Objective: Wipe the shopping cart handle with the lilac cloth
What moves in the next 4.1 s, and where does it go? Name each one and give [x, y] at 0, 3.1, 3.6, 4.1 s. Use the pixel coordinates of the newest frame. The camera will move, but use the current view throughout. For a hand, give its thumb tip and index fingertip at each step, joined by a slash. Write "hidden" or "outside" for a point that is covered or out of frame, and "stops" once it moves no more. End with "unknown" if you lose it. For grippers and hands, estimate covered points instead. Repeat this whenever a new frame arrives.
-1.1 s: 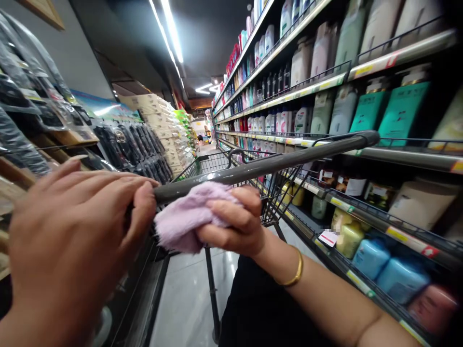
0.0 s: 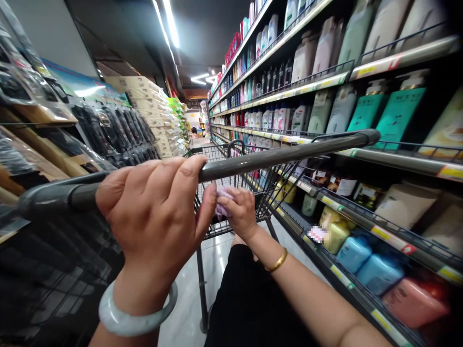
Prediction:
lilac cloth: [221, 200] [272, 174] [242, 192] [225, 194]
right hand: [220, 200]/[215, 199] [275, 175]/[285, 163] [246, 198]/[246, 186] [224, 198]/[219, 191]

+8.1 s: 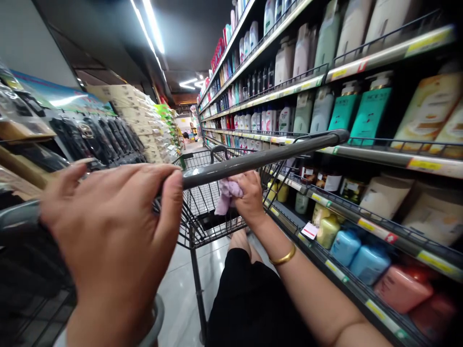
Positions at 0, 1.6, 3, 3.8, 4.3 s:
lilac cloth: [229, 194] [224, 160] [178, 165] [226, 150] [215, 147]
right hand: [239, 186]/[230, 176] [208, 146]/[222, 137] [192, 177]/[178, 149] [228, 163]/[214, 142] [216, 161]/[205, 139]

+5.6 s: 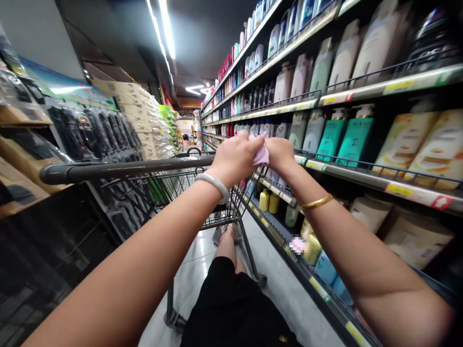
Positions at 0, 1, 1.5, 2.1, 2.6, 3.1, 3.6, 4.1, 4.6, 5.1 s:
lilac cloth: [260, 153] [238, 169] [243, 161] [244, 162] [220, 156] [208, 160] [208, 175] [181, 177] [191, 175] [199, 173]
left hand: [258, 159]/[261, 144] [232, 171]/[239, 165] [241, 167]/[242, 153] [237, 163]/[239, 153] [220, 167]/[218, 151] [205, 167]/[204, 149] [213, 178]/[218, 168] [180, 191]/[188, 178] [207, 183]/[208, 172] unknown

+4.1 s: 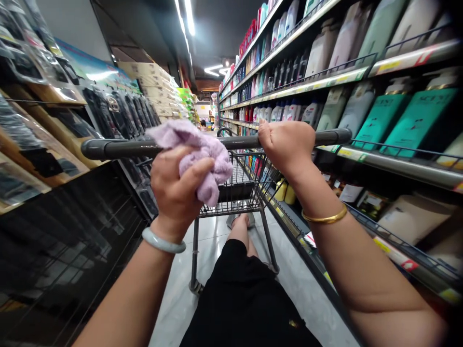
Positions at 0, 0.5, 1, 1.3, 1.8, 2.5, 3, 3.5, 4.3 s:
lilac cloth: [199, 154] [209, 153] [218, 152] [223, 152] [210, 165] [230, 164] [234, 169] [223, 171] [204, 174]
left hand: [198, 170]/[206, 156] [225, 164]/[227, 151] unknown
right hand: [260, 120]/[265, 137] [260, 121]/[263, 139] [261, 119]/[265, 138] [263, 121]/[268, 137] [261, 122]/[264, 140] [261, 121]/[265, 139] [261, 121]/[265, 140] [263, 122]/[265, 139] [266, 127]/[272, 145]

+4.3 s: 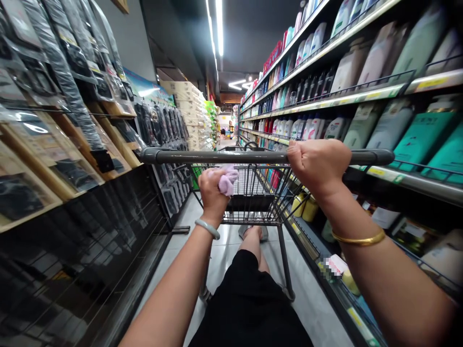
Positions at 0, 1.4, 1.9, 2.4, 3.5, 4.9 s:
lilac cloth: [227, 180] [242, 193] [253, 192] hidden [262, 190] [273, 199]
grey wire shopping cart: [244, 190] [249, 181] [253, 182] [256, 184] [251, 179] [249, 180]
left hand: [225, 184]/[226, 172] [239, 192]/[244, 188] [251, 191]/[256, 185] unknown
right hand: [292, 142]/[296, 159] [290, 141]/[295, 159] [290, 140]/[295, 158] [267, 205]/[266, 189] [262, 189]/[256, 184] [278, 199]/[270, 196]

